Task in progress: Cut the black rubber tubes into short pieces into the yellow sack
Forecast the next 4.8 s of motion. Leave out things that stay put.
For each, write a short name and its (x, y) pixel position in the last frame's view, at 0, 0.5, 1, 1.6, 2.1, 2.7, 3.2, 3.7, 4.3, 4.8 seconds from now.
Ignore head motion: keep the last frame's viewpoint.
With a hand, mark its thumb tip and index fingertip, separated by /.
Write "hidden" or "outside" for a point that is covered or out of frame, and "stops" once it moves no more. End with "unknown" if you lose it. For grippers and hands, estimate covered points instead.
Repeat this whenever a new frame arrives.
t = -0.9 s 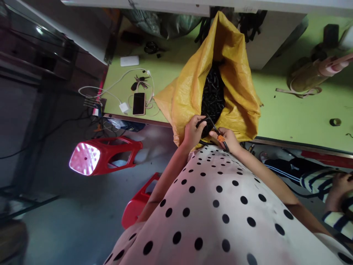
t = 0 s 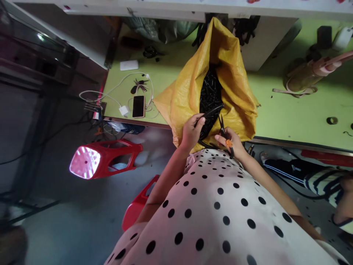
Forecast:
scissors with orange and black handles: (226, 136) (220, 135) (220, 135) (220, 135) (219, 136) (217, 137) (218, 137) (224, 147) (241, 152) (231, 162)
bunch of long black rubber tubes: (205, 116) (200, 122) (199, 122) (197, 121) (200, 122) (200, 124) (201, 131) (204, 129) (207, 140) (192, 147)
left hand: (203, 117)/(206, 116) (204, 122)/(205, 117) (202, 123)/(206, 118) (199, 121)/(198, 119) (203, 122)/(202, 120) (204, 123)/(205, 120) (197, 111)/(197, 112) (187, 99)/(191, 100) (164, 107)/(171, 104) (177, 116)/(183, 117)

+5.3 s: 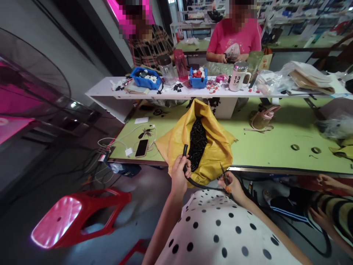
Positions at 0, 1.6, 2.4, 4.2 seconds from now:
scissors with orange and black handles: (227, 183) (219, 153) (210, 163) (206, 164)
bunch of long black rubber tubes: (193, 183) (189, 151) (193, 156) (191, 153)
left hand: (188, 155)/(188, 157) (191, 150)/(191, 152) (195, 156)/(196, 153) unknown
right hand: (216, 182)/(224, 179) (209, 162)/(211, 156) (203, 165)/(209, 169) (198, 164)/(208, 169)

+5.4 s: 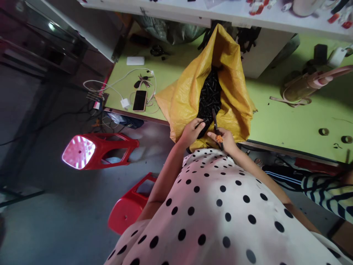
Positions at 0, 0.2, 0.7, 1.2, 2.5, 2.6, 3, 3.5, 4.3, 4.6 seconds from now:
scissors with orange and black handles: (217, 132) (244, 126) (257, 107) (334, 56) (238, 147) (228, 149) (223, 150) (230, 143) (222, 146) (223, 142)
bunch of long black rubber tubes: (200, 124) (189, 149) (176, 135) (180, 129) (215, 147) (215, 145) (216, 132) (215, 128) (208, 136) (209, 131)
yellow woven sack: (208, 94) (209, 98) (204, 99) (219, 80) (211, 98) stops
left hand: (205, 124)/(205, 124) (197, 122)/(193, 119) (177, 97)/(162, 85) (163, 71)/(133, 49) (231, 136)/(227, 124) (229, 132)/(225, 118) (217, 110)/(213, 104) (199, 99)/(203, 107) (200, 109)/(199, 116) (198, 103)/(200, 109)
right hand: (206, 133)/(217, 139) (231, 120)/(238, 121) (248, 112)/(255, 110) (296, 77)/(296, 76) (226, 148)/(228, 144) (218, 151)/(221, 147) (213, 152)/(220, 146) (221, 147)/(226, 143) (212, 147)/(219, 143) (213, 145)/(221, 141)

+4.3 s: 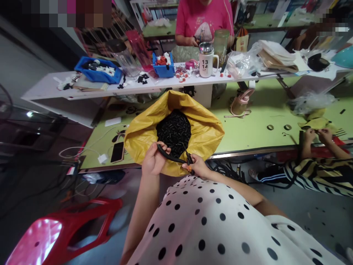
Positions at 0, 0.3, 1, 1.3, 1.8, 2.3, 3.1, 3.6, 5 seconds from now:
scissors with orange and black handles: (190, 163) (190, 159) (194, 162) (193, 160) (197, 156) (194, 160) (189, 168) (191, 166) (193, 164)
bunch of long black rubber tubes: (173, 158) (173, 154) (185, 153) (181, 153) (181, 150) (184, 153) (184, 156) (185, 156) (184, 152)
left hand: (156, 140)/(159, 145) (156, 136)/(160, 140) (188, 157)/(190, 150) (176, 135)/(169, 124) (169, 143)/(162, 134) unknown
right hand: (180, 166)/(189, 162) (180, 164)/(190, 160) (184, 167)/(192, 161) (184, 167)/(193, 161) (187, 160)/(196, 158) (185, 169)/(195, 164) (178, 172)/(190, 170) (179, 171)/(192, 168) (181, 166)/(193, 165)

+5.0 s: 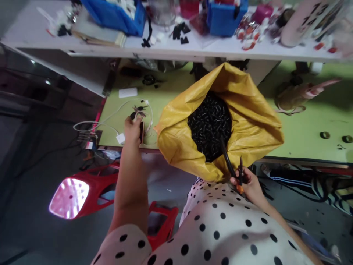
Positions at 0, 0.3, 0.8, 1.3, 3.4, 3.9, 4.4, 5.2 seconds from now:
scissors with orange and black handles: (240, 178) (242, 171) (253, 170) (254, 166) (246, 185) (261, 180) (254, 176) (242, 165)
bunch of long black rubber tubes: (227, 158) (229, 155) (239, 154) (241, 152) (229, 173) (242, 161) (243, 161) (232, 139)
left hand: (141, 116)/(136, 116) (129, 109)/(120, 104) (226, 128)/(223, 129) (232, 128)/(235, 128) unknown
right hand: (227, 180)/(237, 177) (232, 172)/(241, 171) (244, 172)/(249, 169) (247, 169)/(249, 165) (235, 186)/(242, 182) (247, 181)/(254, 179) (245, 179)/(251, 175) (232, 174)/(234, 167)

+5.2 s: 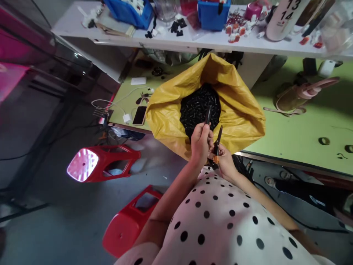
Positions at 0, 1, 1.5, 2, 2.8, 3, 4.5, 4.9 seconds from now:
scissors with orange and black handles: (217, 147) (215, 146) (214, 147) (209, 148) (210, 147) (209, 148) (212, 151) (213, 150)
bunch of long black rubber tubes: (208, 121) (199, 133) (199, 135) (192, 134) (195, 135) stops
left hand: (208, 123)/(209, 126) (198, 134)/(202, 131) (197, 136)/(202, 133) (193, 135)/(196, 133) (198, 136)/(199, 134) (198, 135)/(199, 132) (197, 137)/(200, 135) (197, 140)/(200, 137)
right hand: (204, 152)/(211, 150) (206, 145)/(212, 153) (204, 145)/(210, 154) (199, 146)/(212, 156) (200, 147)/(213, 156) (199, 147)/(214, 157) (201, 149)/(213, 159) (201, 150)/(213, 157)

